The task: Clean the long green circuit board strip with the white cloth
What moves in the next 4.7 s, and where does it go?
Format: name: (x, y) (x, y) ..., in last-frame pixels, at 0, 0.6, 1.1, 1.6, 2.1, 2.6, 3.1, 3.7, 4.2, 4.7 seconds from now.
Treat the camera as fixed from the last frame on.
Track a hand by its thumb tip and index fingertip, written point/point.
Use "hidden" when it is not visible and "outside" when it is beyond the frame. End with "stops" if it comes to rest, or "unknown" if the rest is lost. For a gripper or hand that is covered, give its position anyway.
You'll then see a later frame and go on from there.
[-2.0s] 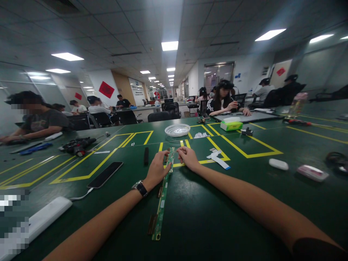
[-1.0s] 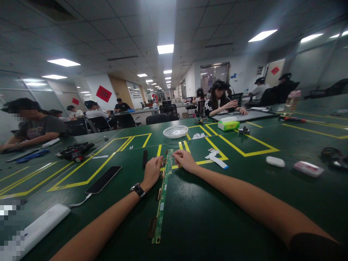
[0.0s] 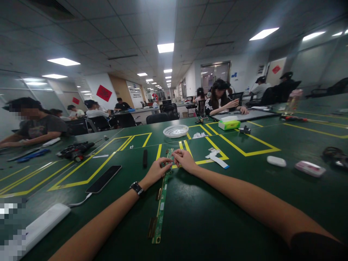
left hand: (172, 164)/(173, 162) (169, 162)/(171, 163) (168, 162)/(166, 165) (165, 159)/(168, 162) (165, 158)/(167, 162) (163, 156)/(165, 167) (164, 157)/(167, 164) (169, 161)/(171, 165) (168, 160)/(169, 166) (165, 158)/(167, 163)
right hand: (172, 154)/(173, 156) (173, 152)/(174, 155) (172, 154)/(173, 156) (173, 153)/(173, 155) (176, 154)/(173, 153) (174, 152)/(174, 155) (177, 151)/(175, 144) (170, 161)/(170, 162) (175, 153)/(174, 154) (176, 152)/(174, 152)

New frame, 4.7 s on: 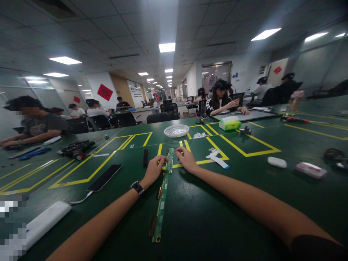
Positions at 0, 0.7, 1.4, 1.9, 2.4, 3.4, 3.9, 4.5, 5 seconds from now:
left hand: (165, 157)/(168, 162) (164, 156)/(168, 160) (166, 163)/(168, 154) (172, 165)/(172, 161) (172, 165)/(175, 163) (165, 157)/(164, 163) (164, 156)/(161, 171) (161, 155)/(165, 161) (167, 162)/(167, 156)
right hand: (176, 152)/(175, 152) (172, 160)/(171, 161) (174, 157)/(174, 160) (173, 158)/(174, 161) (172, 159)/(173, 161) (173, 159)/(173, 162) (172, 160)/(173, 162) (174, 158)/(173, 161) (174, 157)/(174, 160)

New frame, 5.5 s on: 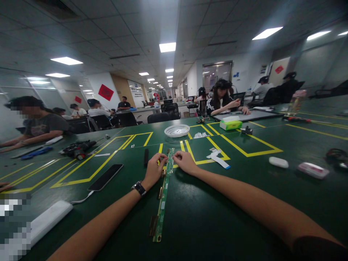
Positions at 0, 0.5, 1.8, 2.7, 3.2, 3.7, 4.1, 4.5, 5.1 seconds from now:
left hand: (166, 158)/(167, 160) (165, 157)/(165, 163) (164, 160)/(165, 155) (164, 157)/(161, 167) (159, 154)/(161, 160) (163, 163)/(165, 155) (164, 160)/(165, 160) (165, 159)/(165, 160) (158, 155)/(159, 156)

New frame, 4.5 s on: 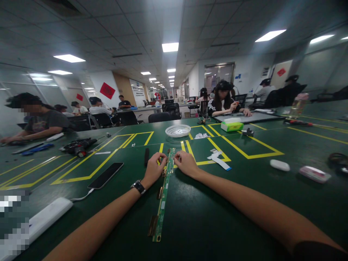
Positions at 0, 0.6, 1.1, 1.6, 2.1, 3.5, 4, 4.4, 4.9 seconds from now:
left hand: (166, 159)/(166, 160) (159, 154)/(160, 156) (167, 159)/(169, 159) (167, 159)/(168, 160) (167, 160)/(169, 159) (169, 162)/(169, 163) (167, 160)/(168, 161) (165, 159)/(165, 160) (164, 158)/(164, 160)

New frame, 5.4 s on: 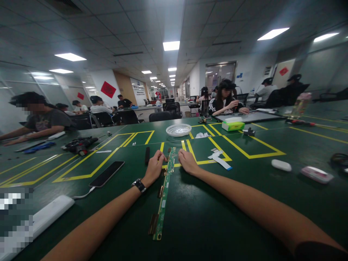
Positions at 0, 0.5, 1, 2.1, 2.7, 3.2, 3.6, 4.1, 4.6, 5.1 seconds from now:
left hand: (164, 155)/(165, 160) (163, 153)/(164, 162) (163, 154)/(164, 157) (163, 154)/(164, 158) (166, 155)/(166, 159) (164, 154)/(165, 159) (164, 154)/(164, 158) (165, 155)/(166, 159) (163, 154)/(164, 158) (164, 157)/(165, 151)
right hand: (180, 153)/(180, 158) (178, 151)/(180, 159) (177, 153)/(177, 154) (177, 152)/(178, 157) (176, 154)/(174, 156) (175, 154)/(176, 161) (174, 155)/(176, 157) (174, 153)/(174, 162) (172, 156)/(175, 158) (173, 158)/(174, 159)

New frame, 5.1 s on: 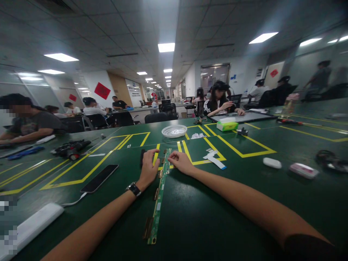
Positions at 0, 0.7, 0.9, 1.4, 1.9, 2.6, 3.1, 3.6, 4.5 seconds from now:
left hand: (158, 159)/(159, 152) (164, 162)/(164, 162) (164, 162)/(164, 163) (163, 161)/(163, 164) (165, 162)/(165, 163) (163, 160)/(165, 157) (164, 161)/(164, 163) (163, 160)/(163, 163) (165, 162)/(165, 164)

